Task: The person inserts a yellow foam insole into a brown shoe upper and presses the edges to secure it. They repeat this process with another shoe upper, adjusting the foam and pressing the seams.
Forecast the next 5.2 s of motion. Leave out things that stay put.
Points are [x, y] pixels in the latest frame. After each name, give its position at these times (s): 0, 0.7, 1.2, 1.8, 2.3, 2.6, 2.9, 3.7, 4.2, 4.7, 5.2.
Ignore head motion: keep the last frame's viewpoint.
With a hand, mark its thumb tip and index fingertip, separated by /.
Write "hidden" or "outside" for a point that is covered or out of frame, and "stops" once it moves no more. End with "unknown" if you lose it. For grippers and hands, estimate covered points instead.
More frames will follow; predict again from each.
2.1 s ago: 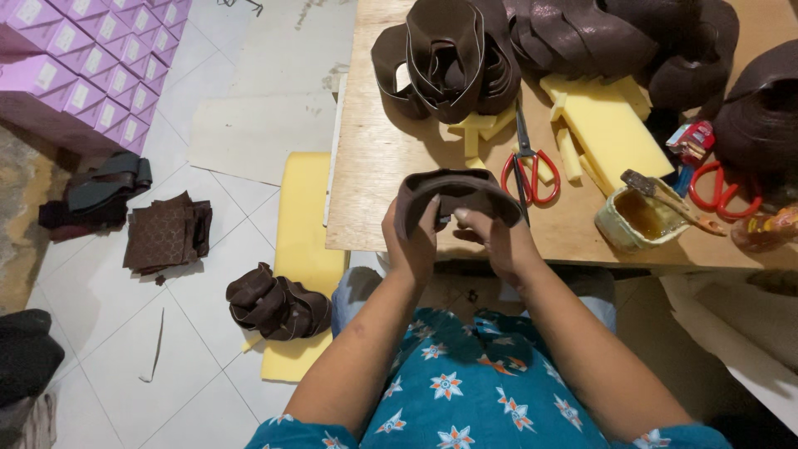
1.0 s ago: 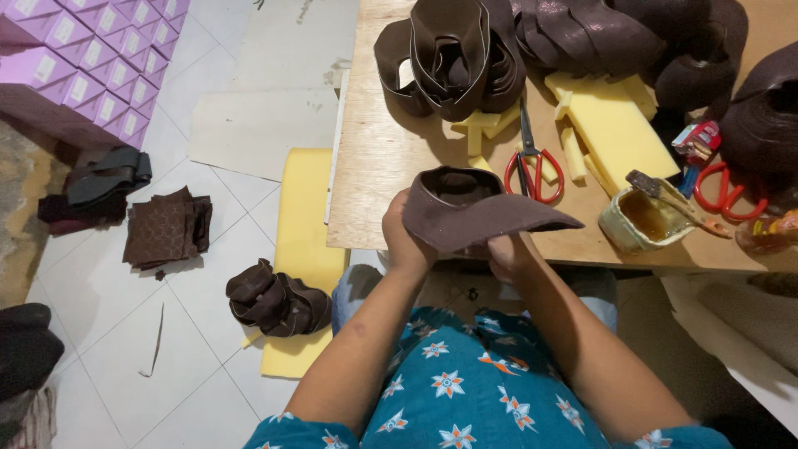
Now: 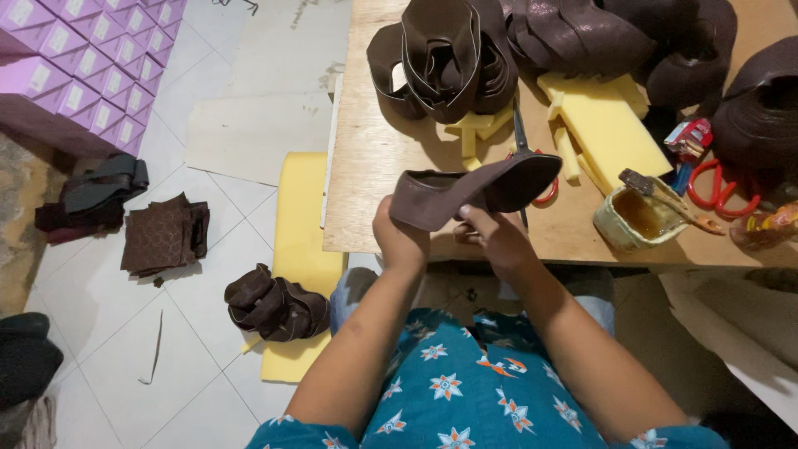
brown shoe upper: [469, 195] [507, 198] [503, 178] [505, 188] [476, 175] [467, 180] [480, 169] [500, 187] [503, 184] [504, 188] [509, 189]
left hand: [421, 199]/[415, 199] [440, 196]/[452, 203] [437, 200]/[450, 202] [441, 202]/[449, 200] [417, 193]/[421, 189] [407, 196]/[414, 188] [423, 195]/[431, 189] [438, 200]/[441, 193] [441, 199]/[446, 194] [442, 201]/[441, 192] [443, 202]/[448, 198]
right hand: [465, 208]/[459, 206] [487, 202]/[476, 205] [477, 210]/[477, 200] [477, 210]/[471, 203] [461, 227]/[461, 220] [446, 235]/[461, 225] [448, 229]/[461, 212] [472, 197]/[471, 192] [467, 206]/[465, 198] [467, 208]/[458, 200] [471, 199]/[463, 199]

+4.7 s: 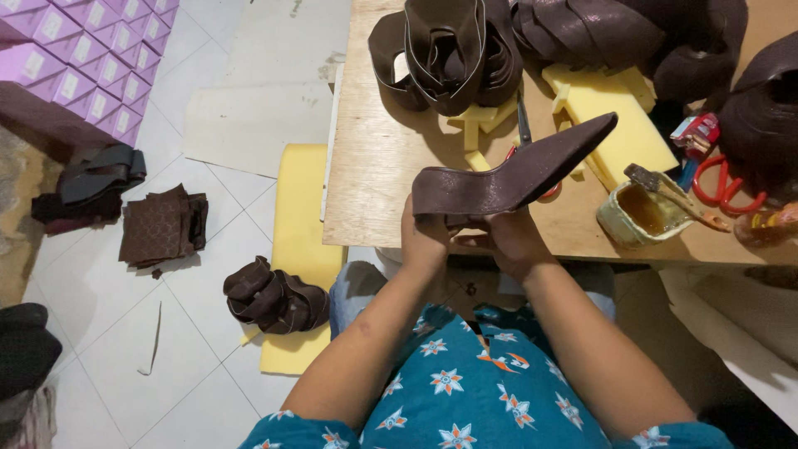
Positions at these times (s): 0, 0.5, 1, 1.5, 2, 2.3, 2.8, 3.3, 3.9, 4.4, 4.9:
brown shoe upper: [506, 182] [512, 183] [492, 167] [432, 167] [450, 168] [458, 168] [439, 173] [453, 196] [451, 159] [445, 186] [430, 162]
left hand: [443, 195]/[443, 186] [444, 196]/[450, 192] [441, 193]/[444, 197] [439, 193]/[450, 194] [454, 203]/[463, 200] [488, 229]/[485, 244] [431, 180]/[439, 156] [441, 184]/[452, 178] [441, 192]/[454, 183] [440, 216]/[447, 207] [446, 235]/[447, 227]
right hand: [469, 203]/[460, 194] [473, 193]/[465, 193] [480, 197]/[479, 195] [482, 194]/[489, 179] [480, 194]/[475, 194] [513, 173]/[514, 162] [499, 193]/[504, 153] [478, 227]/[471, 211] [492, 229]/[484, 207] [469, 248]/[460, 221] [457, 219]/[455, 207]

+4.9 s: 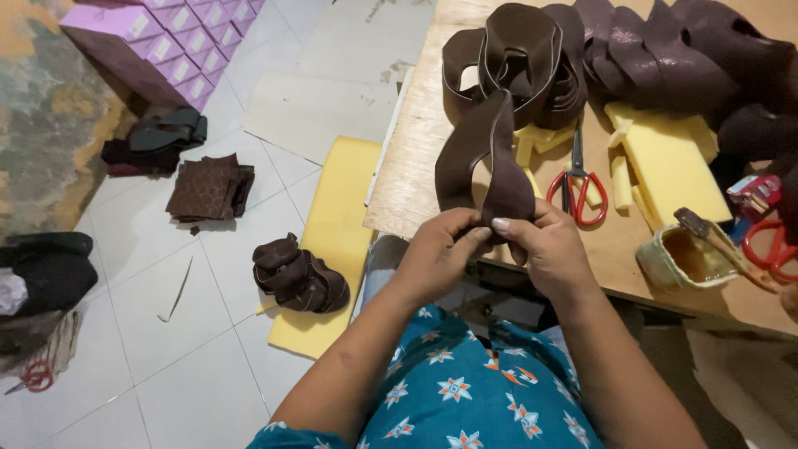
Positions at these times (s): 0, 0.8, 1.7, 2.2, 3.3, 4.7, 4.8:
brown shoe upper: [484, 165] [465, 206] [401, 191] [283, 226] [303, 293] stops
left hand: [487, 235]/[488, 229] [425, 164]/[444, 173] [379, 186]/[389, 174] [247, 222]/[252, 220] [309, 255]/[304, 256] [471, 155]/[462, 155] [471, 154]/[463, 152]
right hand: [498, 224]/[497, 214] [484, 251]/[483, 228] [498, 183]/[482, 188] [478, 206]/[487, 210] [483, 217]/[493, 220] [496, 83]/[508, 78] [476, 90]/[491, 87]

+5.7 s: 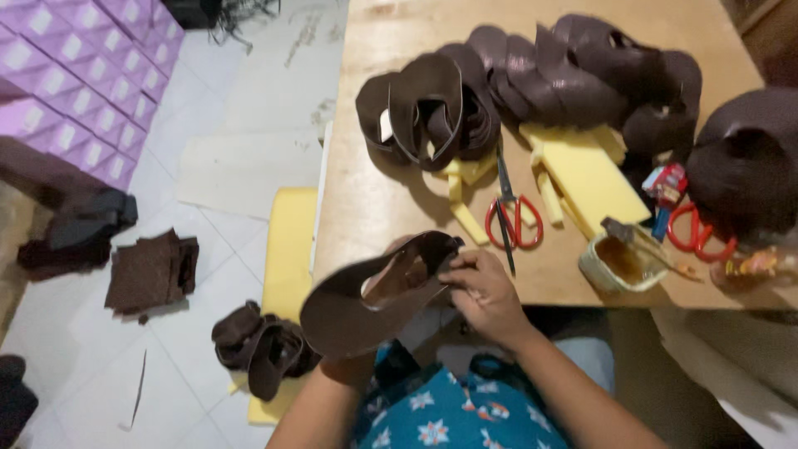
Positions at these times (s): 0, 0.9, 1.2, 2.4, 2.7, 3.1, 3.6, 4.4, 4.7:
brown shoe upper: [380, 293] [409, 269] [398, 271] [398, 283] [399, 285] [408, 282] [397, 285] [404, 273] [403, 274]
left hand: [435, 287]/[431, 254] [459, 335]/[460, 339] [462, 259]/[445, 266] [444, 274]/[437, 251] [458, 271]/[443, 264] [442, 278]/[432, 275] [447, 281]/[441, 279] [442, 276]/[436, 263] [438, 275]/[429, 236]
right hand: [456, 294]/[447, 278] [498, 252]/[491, 257] [482, 257]/[482, 260] [463, 273]/[477, 263] [467, 276]/[476, 264] [483, 275]/[491, 256] [462, 272]/[459, 264] [464, 275]/[469, 250] [469, 278]/[468, 253]

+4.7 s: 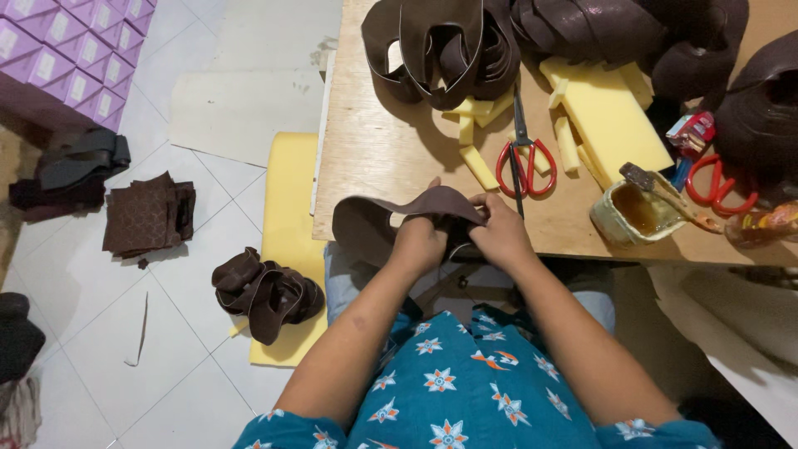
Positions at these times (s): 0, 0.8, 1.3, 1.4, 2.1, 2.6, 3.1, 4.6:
brown shoe upper: [407, 222] [410, 236] [413, 239] [413, 238] [455, 165] [472, 157] [434, 192] [411, 203]
left hand: [443, 223]/[436, 182] [444, 227]/[437, 240] [447, 233]/[437, 252] [447, 231]/[436, 252] [517, 314]/[518, 309] [499, 256]/[490, 217] [468, 217]/[446, 204] [458, 232]/[458, 228]
right hand: [474, 227]/[474, 203] [465, 224]/[473, 212] [467, 228]/[471, 208] [468, 223]/[469, 205] [510, 199]/[501, 194] [506, 198]/[499, 194] [485, 209]/[490, 191] [472, 221]/[478, 193]

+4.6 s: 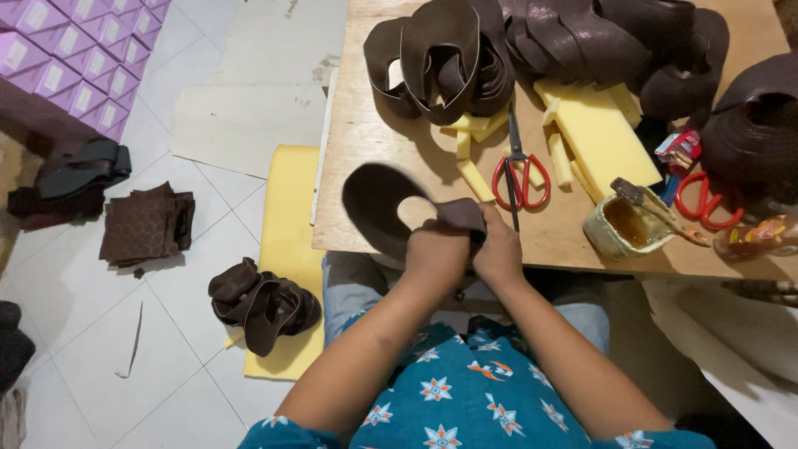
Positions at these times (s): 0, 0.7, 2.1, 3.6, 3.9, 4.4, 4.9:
brown shoe upper: [409, 215] [486, 183] [394, 222] [391, 222] [395, 225] stops
yellow foam strip: hidden hidden hidden [449, 198] [453, 207] [460, 214] [453, 211]
left hand: [455, 243]/[454, 239] [479, 227]/[478, 213] [452, 238]/[445, 226] [444, 213]/[430, 191] [443, 205]/[435, 192] [440, 197]/[441, 199] [445, 207]/[441, 200]
right hand: [469, 232]/[475, 206] [473, 201]/[460, 195] [468, 221]/[457, 209] [441, 217]/[463, 201] [457, 224]/[470, 218] [467, 215]/[473, 214] [458, 205]/[477, 184]

